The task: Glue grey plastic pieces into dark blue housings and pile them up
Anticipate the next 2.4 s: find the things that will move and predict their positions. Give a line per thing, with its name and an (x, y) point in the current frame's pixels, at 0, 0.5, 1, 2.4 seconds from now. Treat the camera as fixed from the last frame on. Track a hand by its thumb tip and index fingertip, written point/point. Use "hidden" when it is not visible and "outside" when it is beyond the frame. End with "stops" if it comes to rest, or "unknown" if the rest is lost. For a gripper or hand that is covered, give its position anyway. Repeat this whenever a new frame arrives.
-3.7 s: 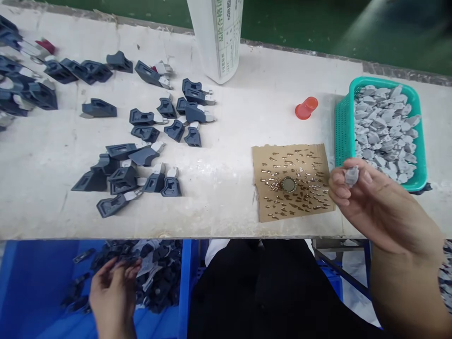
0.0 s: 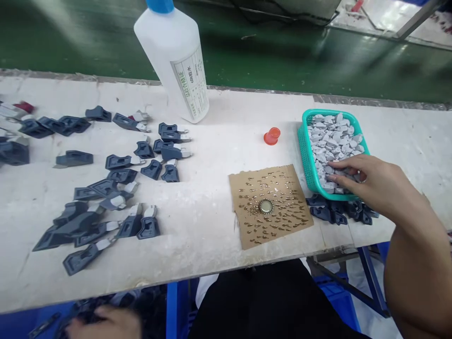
small grey plastic piece: hidden (346, 172) (325, 195) hidden
dark blue plastic housing: hidden hidden (174, 335) (223, 240)
right hand: (331, 175)/(329, 169) (341, 173)/(340, 162) (326, 195)/(316, 173) unknown

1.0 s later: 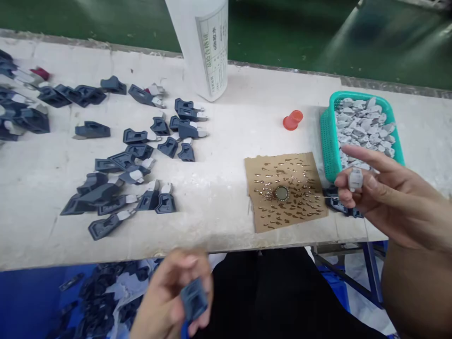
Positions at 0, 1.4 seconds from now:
dark blue plastic housing: (194, 299) (242, 218)
left hand: (171, 321)/(181, 276) (240, 217)/(244, 208)

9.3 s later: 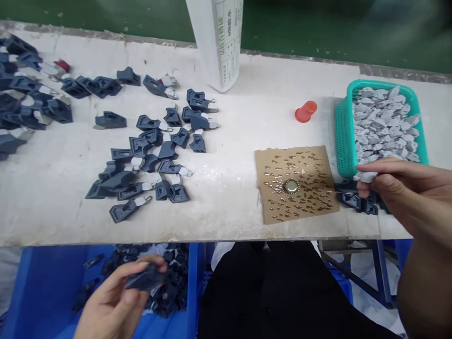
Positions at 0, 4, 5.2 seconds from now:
small grey plastic piece: hidden (394, 154) (293, 189)

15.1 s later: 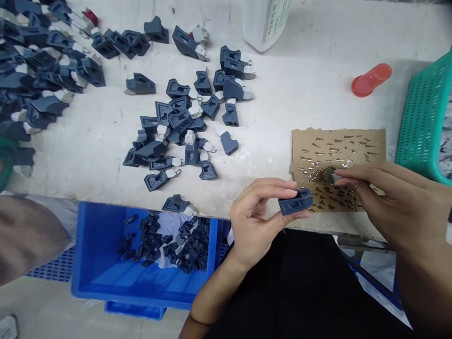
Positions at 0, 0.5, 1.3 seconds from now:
small grey plastic piece: (338, 177) (353, 201) (328, 202)
dark blue plastic housing: (295, 202) (309, 203) (307, 203)
left hand: (313, 221)/(299, 199) (300, 199)/(311, 204) (301, 196)/(314, 205)
right hand: (349, 177)/(340, 178) (360, 193)/(360, 199) (325, 205)/(339, 219)

